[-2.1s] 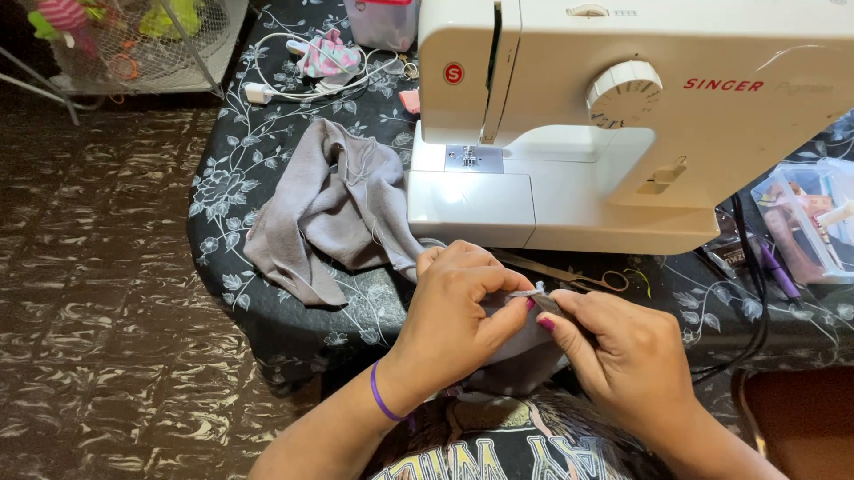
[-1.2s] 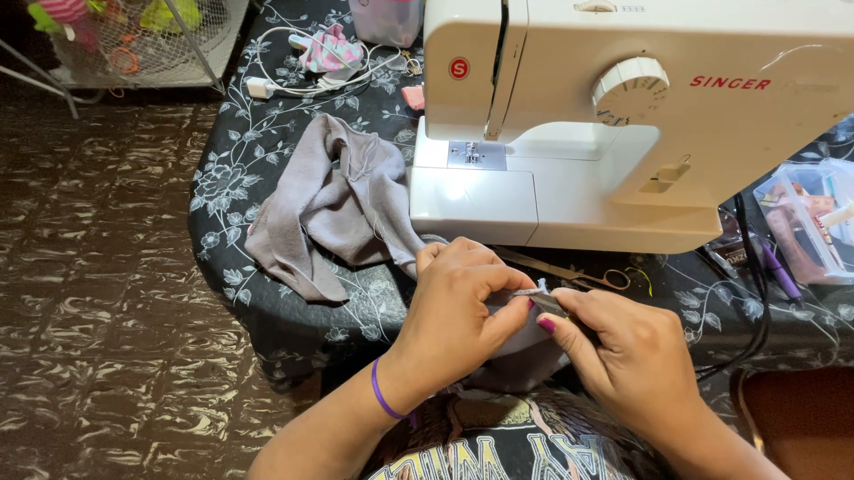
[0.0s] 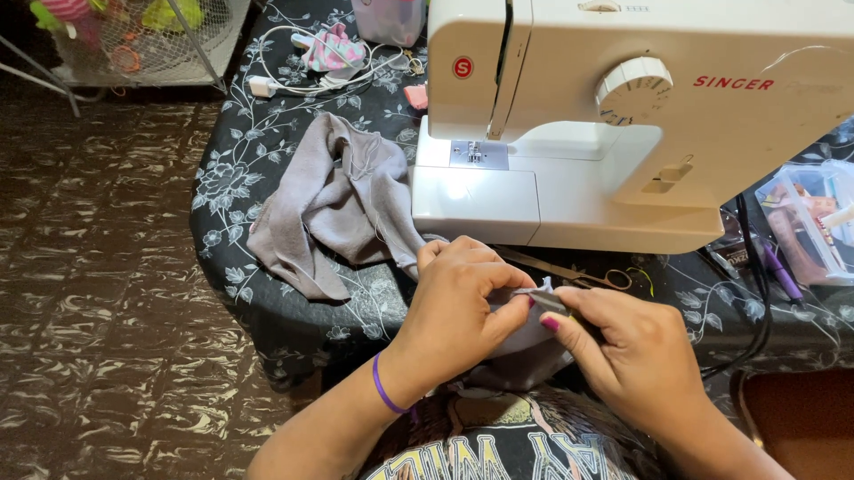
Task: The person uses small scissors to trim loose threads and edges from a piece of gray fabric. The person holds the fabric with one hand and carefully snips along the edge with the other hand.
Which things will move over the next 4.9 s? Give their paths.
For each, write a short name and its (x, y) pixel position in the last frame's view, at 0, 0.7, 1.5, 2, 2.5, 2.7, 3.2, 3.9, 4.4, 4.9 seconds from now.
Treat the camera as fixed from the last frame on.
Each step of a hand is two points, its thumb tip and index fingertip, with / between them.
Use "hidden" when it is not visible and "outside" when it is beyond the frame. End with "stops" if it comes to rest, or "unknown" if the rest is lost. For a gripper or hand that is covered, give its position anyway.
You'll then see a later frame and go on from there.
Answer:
small yellow-handled thread snips: (554, 304) (551, 305) (570, 322) (566, 310) (562, 326) (547, 328) (554, 321) (561, 307) (583, 289) (543, 312)
left hand: (527, 300)/(532, 296) (528, 302)/(534, 296) (526, 305)/(533, 301) (515, 311)/(527, 309) (510, 302)/(524, 297) (514, 299)/(528, 298) (515, 293)/(530, 295) (513, 296)/(524, 297) (502, 302)/(505, 301) (501, 290)/(505, 296)
right hand: (555, 321)/(553, 299) (548, 322)/(545, 299) (567, 326)/(546, 291) (560, 317)/(543, 294) (550, 316)/(537, 295) (533, 330)/(534, 291) (533, 313)/(532, 292) (542, 307)/(529, 298) (550, 292)/(549, 308) (538, 325)/(538, 304)

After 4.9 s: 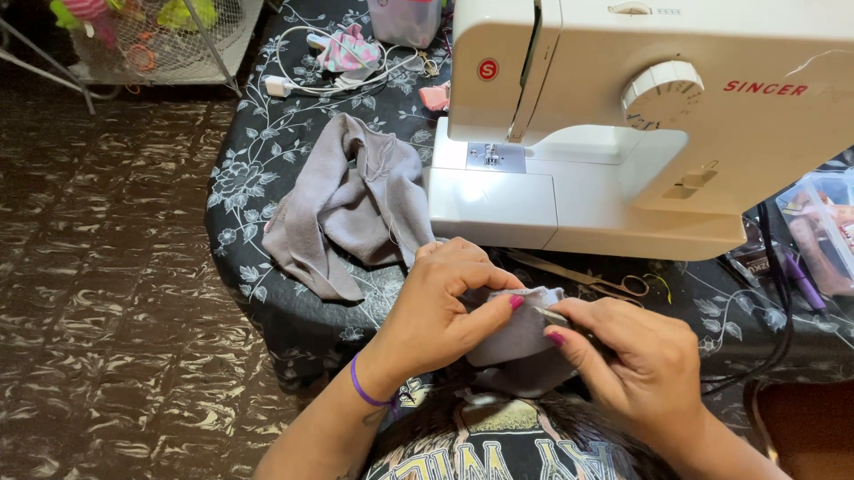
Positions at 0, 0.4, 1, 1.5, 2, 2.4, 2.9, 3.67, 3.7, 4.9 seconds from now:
gray fabric: (407, 220) (409, 219) (412, 220) (418, 221) (427, 217) (427, 216) (425, 216) (421, 217) (421, 217) (413, 218)
left hand: (518, 296)/(521, 302) (522, 299)/(527, 304) (526, 300)/(531, 302) (532, 305)/(532, 304) (532, 307)/(533, 309) (535, 308)/(536, 304) (536, 308)/(534, 307) (535, 310)/(534, 307) (536, 311)/(534, 307) (519, 305)/(526, 310)

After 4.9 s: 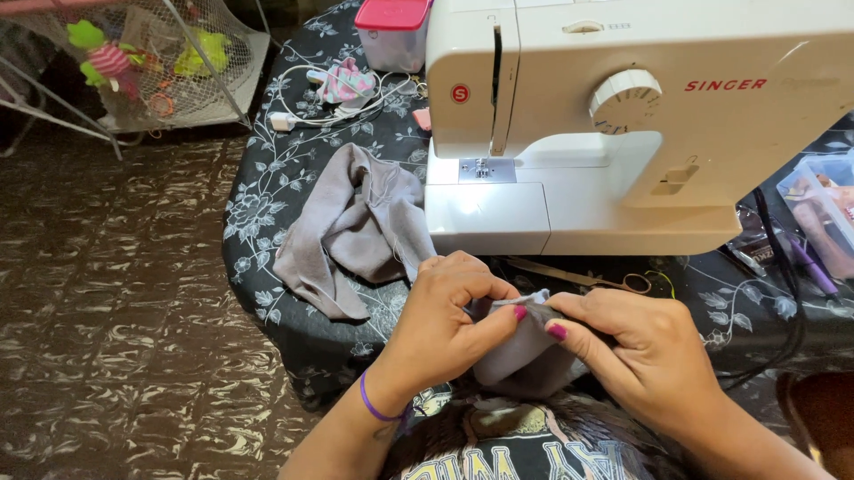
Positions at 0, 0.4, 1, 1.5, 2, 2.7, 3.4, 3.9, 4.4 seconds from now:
right hand: (553, 329)/(542, 312) (550, 329)/(547, 305) (550, 326)/(547, 308) (541, 319)/(529, 302) (552, 313)/(540, 313) (543, 325)/(549, 321) (543, 321)/(551, 327) (541, 323)/(549, 322) (541, 319)/(545, 325)

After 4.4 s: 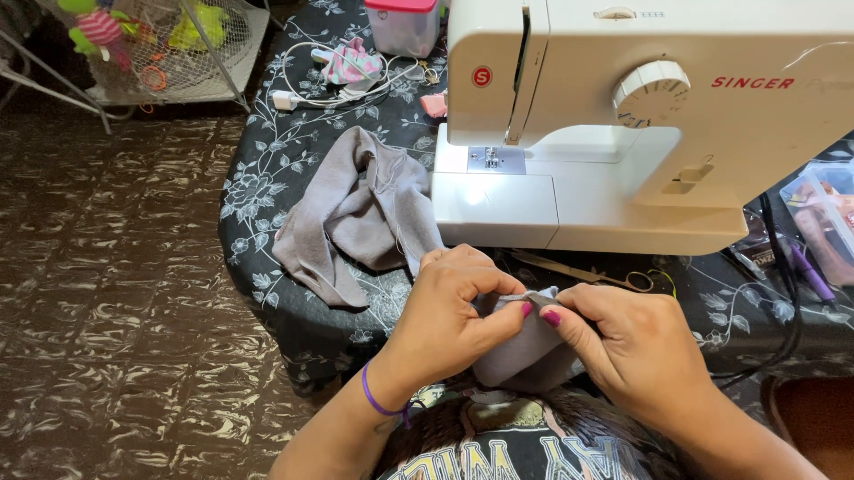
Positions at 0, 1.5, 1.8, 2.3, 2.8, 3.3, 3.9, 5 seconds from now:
gray fabric: (411, 224) (411, 224) (410, 225) (408, 219) (412, 219) (414, 239) (409, 246) (415, 224)
small yellow-handled thread snips: (551, 304) (562, 309) (569, 286) (568, 293) (611, 341) (583, 439) (558, 432) (584, 310)
left hand: (519, 306)/(524, 310) (519, 313)/(523, 313) (513, 315)/(523, 312) (501, 294)/(499, 289) (426, 262)/(419, 257) (456, 301)/(459, 257) (496, 324)/(484, 253) (502, 312)/(474, 246)
right hand: (552, 314)/(553, 320) (544, 311)/(534, 298) (545, 300)/(537, 308) (541, 310)/(535, 307) (619, 314)/(592, 303) (586, 391)/(574, 382) (570, 418)/(550, 383) (538, 309)/(544, 316)

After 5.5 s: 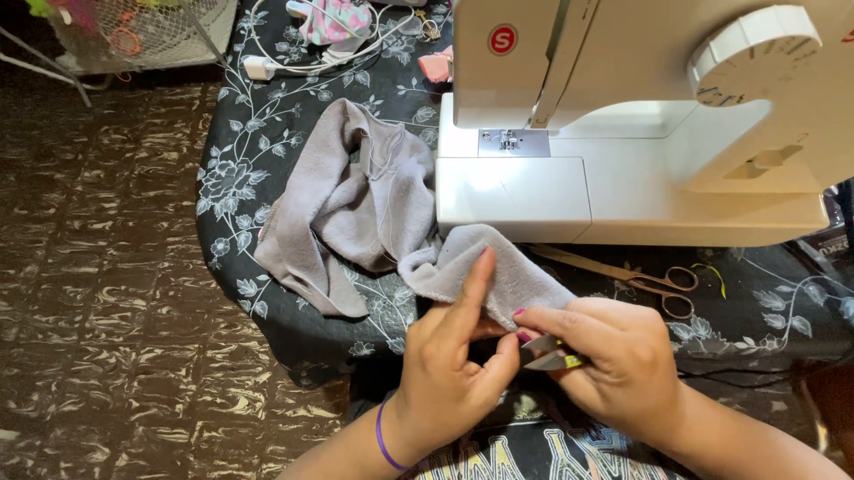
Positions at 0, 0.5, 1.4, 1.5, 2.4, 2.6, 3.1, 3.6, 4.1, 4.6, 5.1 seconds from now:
gray fabric: (411, 232) (410, 234) (413, 235) (412, 235) (419, 228) (425, 226) (432, 220) stops
small yellow-handled thread snips: (558, 353) (579, 358) (575, 373) (594, 372) (565, 350) (606, 337) (583, 325) (572, 322) (582, 323) (567, 324) (570, 327)
left hand: (511, 334)/(485, 254) (518, 340)/(492, 261) (524, 344)/(510, 277) (522, 342)/(509, 273) (530, 347)/(516, 275) (535, 340)/(517, 264) (541, 322)/(528, 235) (544, 326)/(551, 239) stops
right hand: (535, 347)/(519, 319) (554, 355)/(557, 338) (560, 368)/(557, 339) (575, 355)/(569, 339) (530, 355)/(545, 336) (566, 335)/(573, 330) (590, 345)/(583, 384) (568, 337)/(595, 365) (583, 341)/(608, 366) (572, 339)/(604, 367) (575, 344)/(584, 368)

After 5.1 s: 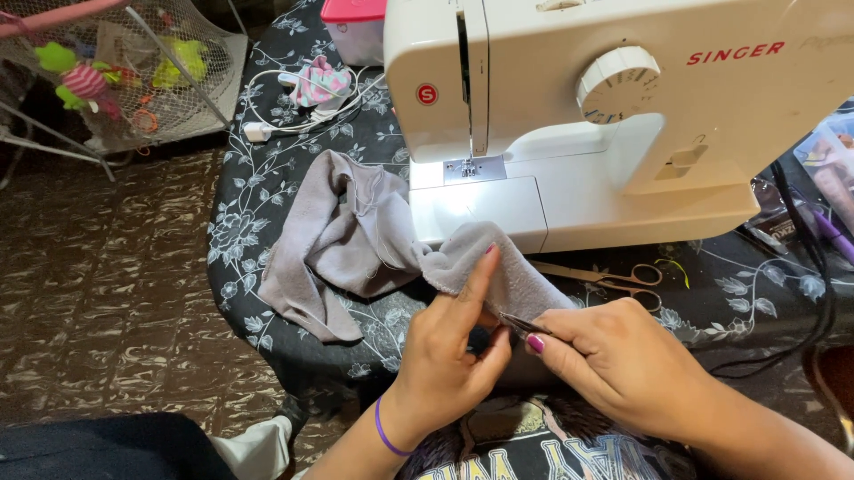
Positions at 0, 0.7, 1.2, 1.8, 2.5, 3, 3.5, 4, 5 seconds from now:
small yellow-handled thread snips: (530, 328) (527, 326) (532, 324) (550, 320) (554, 308) (576, 293) (538, 308) (566, 304) (610, 280)
left hand: (504, 330)/(491, 254) (505, 331)/(488, 254) (507, 333)/(493, 255) (514, 334)/(498, 261) (510, 339)/(497, 257) (511, 339)/(499, 259) (509, 341)/(499, 263) (511, 338)/(492, 259) (487, 344)/(474, 253)
right hand: (533, 342)/(548, 365) (531, 341)/(559, 366) (534, 341)/(562, 365) (511, 327)/(516, 316) (506, 329)/(518, 311) (536, 295)/(543, 302) (512, 319)/(518, 320) (520, 320)/(527, 316) (568, 293)/(565, 252)

